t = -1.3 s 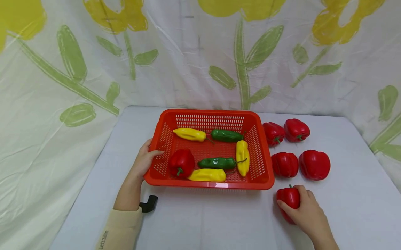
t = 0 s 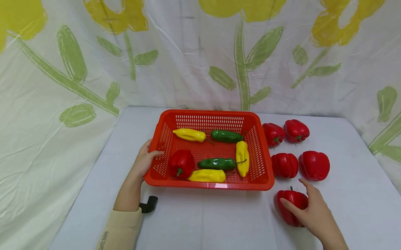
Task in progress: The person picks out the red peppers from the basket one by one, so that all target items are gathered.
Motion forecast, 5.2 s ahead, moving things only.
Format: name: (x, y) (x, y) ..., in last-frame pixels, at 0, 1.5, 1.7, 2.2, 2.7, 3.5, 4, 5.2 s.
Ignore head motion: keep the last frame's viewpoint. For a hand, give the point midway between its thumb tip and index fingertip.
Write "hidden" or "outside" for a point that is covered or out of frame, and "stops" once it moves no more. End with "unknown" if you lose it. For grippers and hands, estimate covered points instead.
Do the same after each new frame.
right hand: (289, 190) (258, 150) (251, 148) (234, 143) (217, 141) (193, 149) (179, 158) (171, 171)

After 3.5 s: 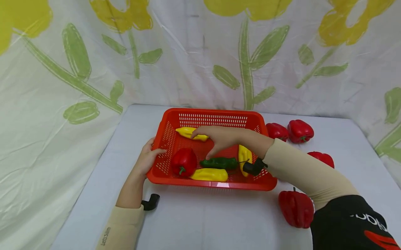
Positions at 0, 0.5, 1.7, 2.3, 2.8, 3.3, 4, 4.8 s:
red bell pepper: (184, 162) (184, 162) (178, 166) (179, 167) (181, 168) (185, 165) (190, 162) (207, 154)
right hand: (196, 149) (182, 157) (173, 169) (171, 172) (168, 172) (171, 169) (175, 165) (190, 155)

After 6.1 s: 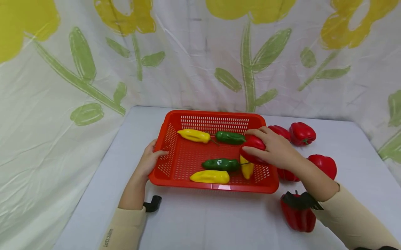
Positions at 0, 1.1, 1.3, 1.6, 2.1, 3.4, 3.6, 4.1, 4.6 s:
red bell pepper: (254, 149) (301, 169) (310, 171) (319, 177) (329, 193) (332, 210) (331, 210) (330, 210) hidden
right hand: (242, 143) (293, 154) (302, 157) (313, 165) (329, 179) (330, 201) stops

